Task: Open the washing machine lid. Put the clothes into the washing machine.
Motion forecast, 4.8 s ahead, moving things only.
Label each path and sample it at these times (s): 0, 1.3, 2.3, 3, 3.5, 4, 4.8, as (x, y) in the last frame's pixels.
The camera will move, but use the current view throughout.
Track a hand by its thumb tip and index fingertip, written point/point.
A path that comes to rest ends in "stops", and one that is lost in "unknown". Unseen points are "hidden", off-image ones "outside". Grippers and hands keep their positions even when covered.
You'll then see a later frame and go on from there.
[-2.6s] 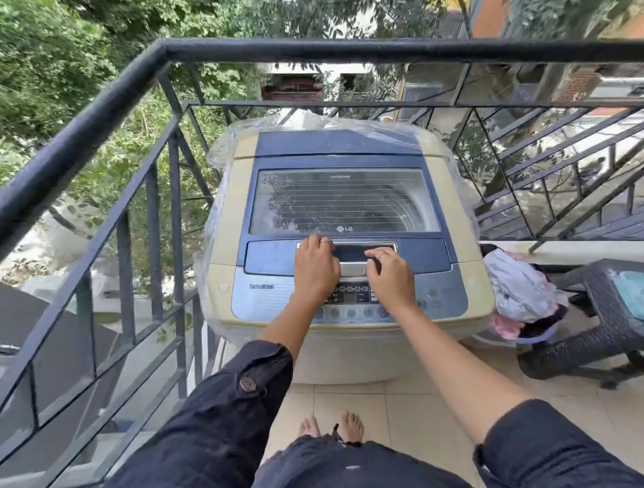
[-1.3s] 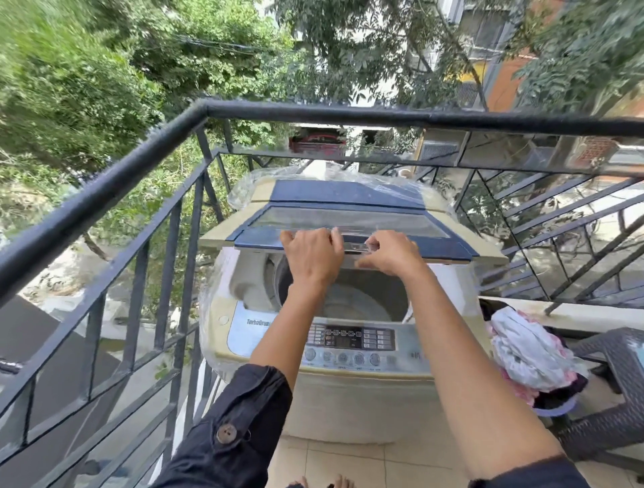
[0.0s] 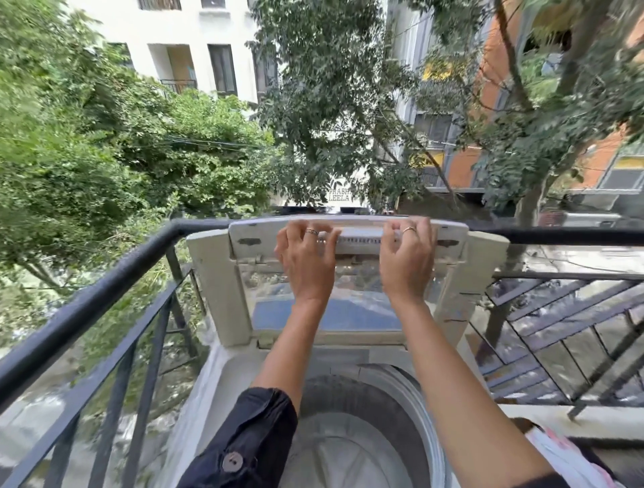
washing machine lid: (342, 284) (342, 278) (322, 274) stops
white garment: (563, 461) (563, 461) (563, 461) (563, 461) (563, 461) (563, 461) outside
left hand: (337, 227)/(328, 231) (320, 221)/(319, 223) (360, 281)/(340, 258) (544, 383)/(545, 378) (617, 401)/(615, 399) (615, 418)/(599, 414) (565, 471)/(545, 474)
right hand: (393, 226)/(392, 228) (389, 222)/(391, 229) (405, 287)/(413, 264) (603, 389)/(597, 387) outside outside (591, 483)/(593, 475)

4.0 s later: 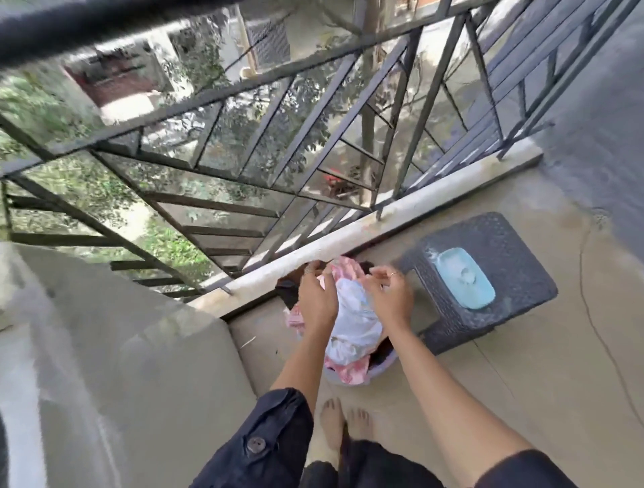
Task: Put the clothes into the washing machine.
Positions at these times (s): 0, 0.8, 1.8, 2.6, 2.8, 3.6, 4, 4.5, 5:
white garment: (352, 320) (342, 311) (319, 271) outside outside outside outside stops
left hand: (325, 270)/(319, 265) (329, 307)/(318, 313) (250, 247)/(258, 257) outside outside outside outside outside (276, 267)/(276, 258)
right hand: (368, 275)/(371, 273) (350, 306)/(357, 293) (319, 226)/(323, 238) outside outside outside outside (38, 347)/(17, 358) (322, 252)/(315, 256)

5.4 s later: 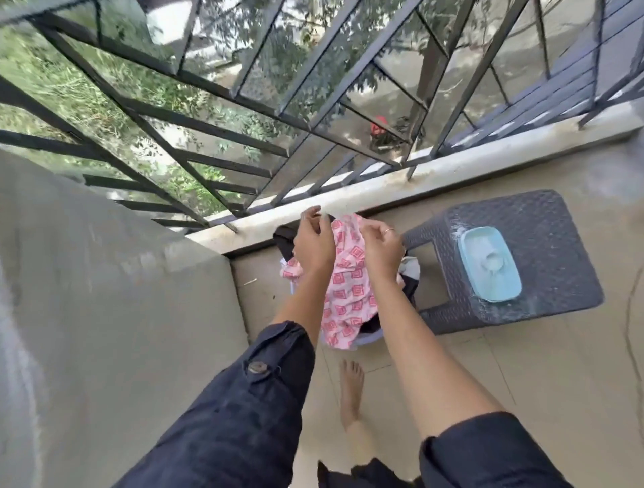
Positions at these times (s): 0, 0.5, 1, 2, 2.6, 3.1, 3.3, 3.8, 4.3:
pink patterned garment: (346, 280) (347, 270) (344, 268) (273, 272) (59, 295) (86, 263) (36, 234) outside outside
left hand: (321, 215)/(319, 210) (330, 247)/(309, 237) (328, 257)/(329, 260) (223, 239)/(240, 243) (5, 230)/(70, 231) (18, 171)/(106, 185) outside/(51, 143) outside outside
right hand: (365, 222)/(360, 224) (357, 256)/(384, 250) (350, 257)/(364, 261) (267, 212)/(273, 235) outside/(61, 202) (42, 87)/(80, 144) (7, 6)/(41, 84) outside outside

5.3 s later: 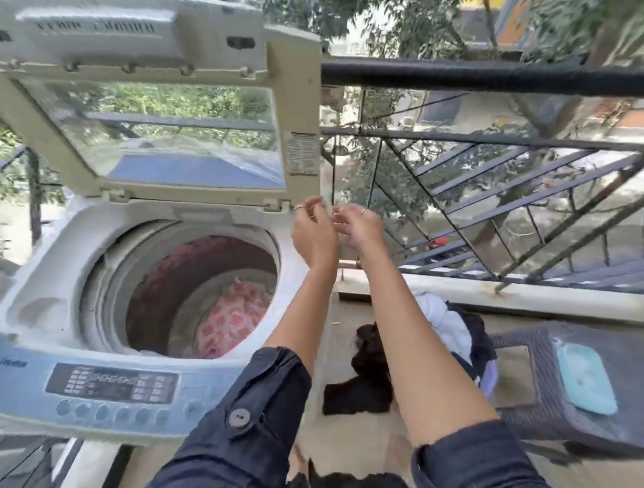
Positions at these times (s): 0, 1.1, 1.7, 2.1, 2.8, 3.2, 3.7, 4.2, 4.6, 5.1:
dark garment bunched with a grey cloth: (370, 372) (370, 372) (432, 329) (462, 304) outside (568, 281) (214, 269) outside outside (85, 268)
left hand: (314, 208)/(320, 200) (406, 307)/(392, 300) (393, 326)/(391, 327) (406, 303)/(405, 308) (448, 220)/(451, 227) (390, 188)/(397, 195) (166, 183)/(209, 182) (69, 216)/(103, 200) (124, 244)/(142, 235) (107, 253)/(98, 254)
right hand: (337, 212)/(330, 212) (431, 316)/(439, 314) (421, 337)/(420, 341) (440, 312)/(431, 316) (472, 225)/(454, 238) (399, 206)/(394, 216) (240, 190)/(241, 197) (108, 151)/(72, 165) (154, 186)/(122, 182) (178, 236)/(188, 243)

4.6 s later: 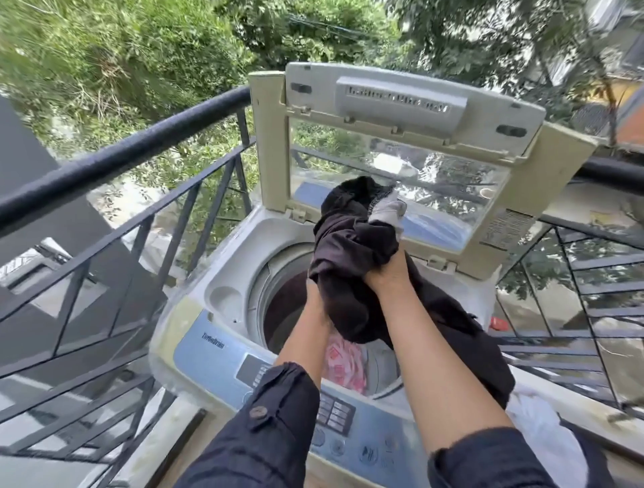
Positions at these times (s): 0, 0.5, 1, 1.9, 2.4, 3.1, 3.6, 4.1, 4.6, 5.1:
dark garment bunched with a grey cloth: (357, 257) (332, 293) (326, 312) (319, 297) (319, 292) (348, 358) stops
white towel: (545, 435) (545, 435) (545, 435) (545, 435) (545, 435) (545, 435) (545, 435) (545, 435) (545, 435) (564, 459)
left hand: (322, 265)/(342, 263) (294, 266)/(281, 264) (290, 280)/(286, 271) (325, 299)/(298, 278) (290, 283)/(278, 284) (300, 285)/(297, 293) (345, 282)/(350, 280) (455, 303)/(462, 301) (588, 370)/(583, 364) (568, 423)/(548, 396)
right hand: (377, 226)/(364, 219) (352, 268)/(350, 275) (332, 349)/(349, 332) (328, 306)/(315, 288) (335, 291)/(334, 281) (321, 297)/(318, 300) (362, 286)/(354, 289) (498, 311)/(492, 307) (630, 388)/(623, 386) (593, 456)/(585, 459)

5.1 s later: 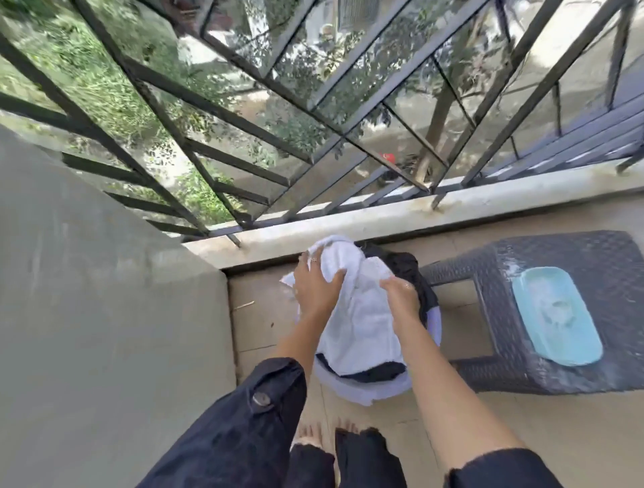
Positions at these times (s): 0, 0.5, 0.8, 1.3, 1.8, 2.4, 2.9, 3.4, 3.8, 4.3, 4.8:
white towel: (357, 307) (356, 303) (358, 300) (362, 260) (125, 228) hidden outside outside outside outside hidden
left hand: (341, 267)/(319, 246) (335, 283)/(332, 281) (323, 272)/(323, 277) (277, 205)/(291, 212) outside unknown
right hand: (383, 283)/(382, 288) (369, 316)/(384, 316) (393, 301)/(388, 304) (419, 191)/(388, 214) outside unknown

